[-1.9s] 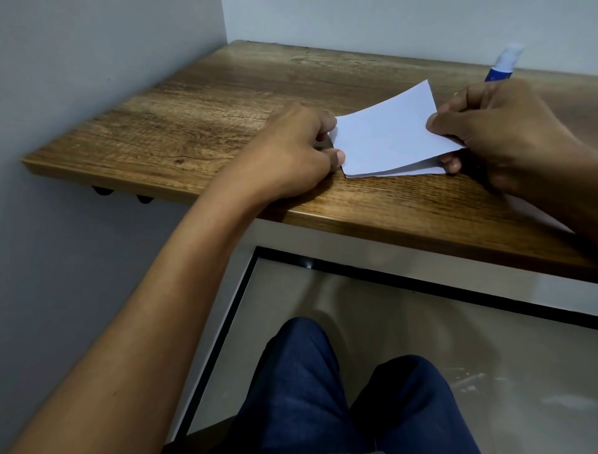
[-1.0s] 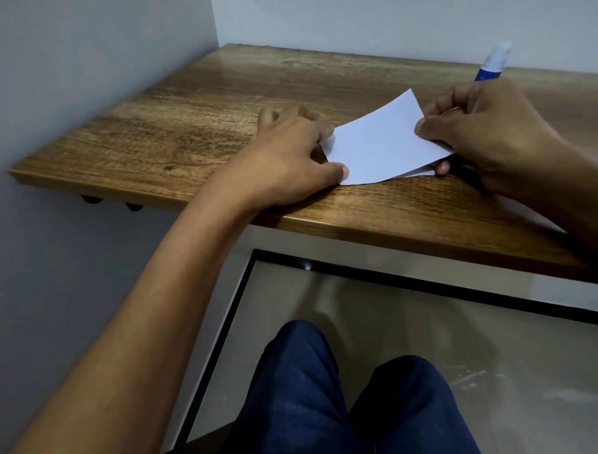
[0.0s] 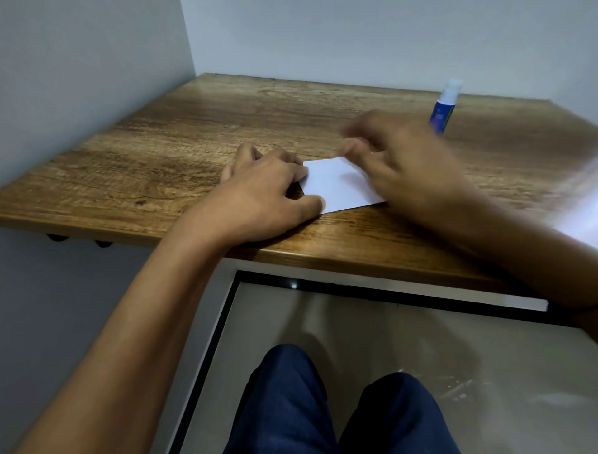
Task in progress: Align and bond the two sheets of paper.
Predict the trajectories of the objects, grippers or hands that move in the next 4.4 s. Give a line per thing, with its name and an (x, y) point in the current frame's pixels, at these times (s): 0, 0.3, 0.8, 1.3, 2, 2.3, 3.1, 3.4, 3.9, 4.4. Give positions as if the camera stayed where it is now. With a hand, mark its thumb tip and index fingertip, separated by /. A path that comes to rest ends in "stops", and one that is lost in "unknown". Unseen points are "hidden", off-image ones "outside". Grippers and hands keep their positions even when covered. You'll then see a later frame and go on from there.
white paper sheets: (342, 183) (359, 167) (342, 192) (332, 178) (325, 147) (330, 150) (343, 159) (339, 167) (311, 129) (314, 151)
left hand: (326, 196)/(313, 180) (327, 195)/(323, 179) (357, 153)/(346, 155) (352, 144)/(349, 155) (329, 114)/(340, 108) (337, 101)/(352, 89) (308, 117)/(303, 123) (349, 120)/(329, 127) (299, 87)/(294, 95) (341, 98)/(331, 108)
right hand: (340, 138)/(339, 130) (295, 183)/(293, 155) (347, 187)/(352, 137) (330, 175)/(337, 125) (325, 121)/(352, 63) (349, 104)/(352, 112) (354, 98)/(353, 121) (343, 105)/(348, 120) (348, 113)/(354, 120) (346, 108)/(354, 121)

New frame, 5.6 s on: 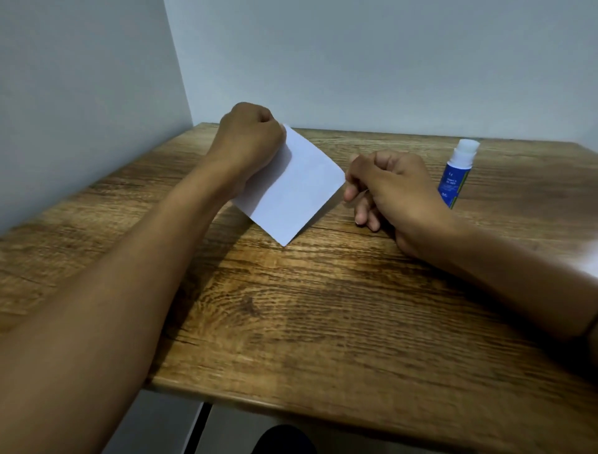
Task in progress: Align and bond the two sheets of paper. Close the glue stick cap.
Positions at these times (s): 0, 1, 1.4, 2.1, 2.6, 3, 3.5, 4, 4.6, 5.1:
white paper sheets: (290, 184) (313, 200) (297, 171) (321, 203) (320, 214) (341, 220) stops
blue glue stick: (455, 179) (455, 179) (455, 179) (455, 179) (455, 179) (455, 179) (448, 183) (407, 146) stops
left hand: (276, 131)/(279, 141) (327, 117)/(326, 129) (256, 119)/(268, 127) (279, 163)/(290, 158) (285, 197)/(286, 193) (285, 191)/(289, 177) (460, 183)/(453, 182) (412, 137)/(417, 150) (410, 138)/(424, 150) (405, 133)/(419, 145)
right hand: (349, 156)/(347, 179) (339, 163)/(345, 179) (339, 163)/(340, 179) (353, 177)/(339, 184) (340, 195)/(341, 194) (374, 199)/(381, 204) (456, 192)/(450, 186) (404, 172)/(396, 177) (387, 186)/(386, 183) (386, 187)/(395, 188)

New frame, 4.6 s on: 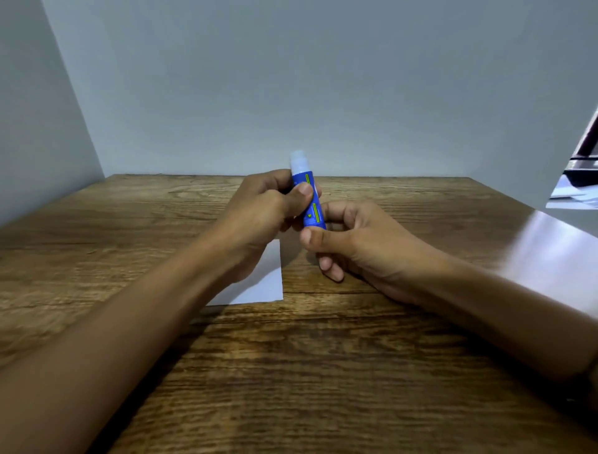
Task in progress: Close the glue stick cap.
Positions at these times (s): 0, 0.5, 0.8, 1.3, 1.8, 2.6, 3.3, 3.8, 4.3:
right hand: (294, 235)/(293, 232) (291, 237)/(301, 237) (302, 232)/(294, 238) (310, 230)/(295, 239) (309, 232)/(295, 238) (318, 223)/(292, 236) (311, 229)/(303, 236) (317, 220)/(294, 237) (317, 219)/(291, 239)

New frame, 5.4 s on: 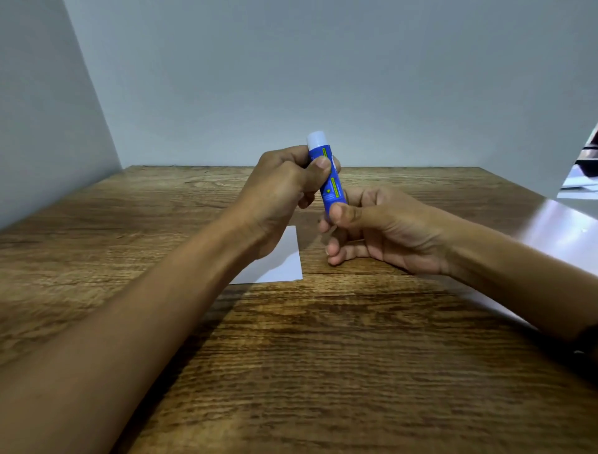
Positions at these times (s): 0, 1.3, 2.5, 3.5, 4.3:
blue glue stick: (327, 175) (328, 176) (324, 176) (314, 169) (329, 195)
yellow glue stick cap: hidden hidden hidden (355, 220) (359, 182)
left hand: (324, 164)/(341, 175) (327, 165)/(342, 174) (325, 162)/(338, 169) (323, 162)/(329, 173) (336, 191)/(340, 214)
right hand: (329, 216)/(318, 220) (326, 221)/(320, 220) (334, 208)/(308, 217) (349, 222)/(333, 215) (353, 189)/(344, 172)

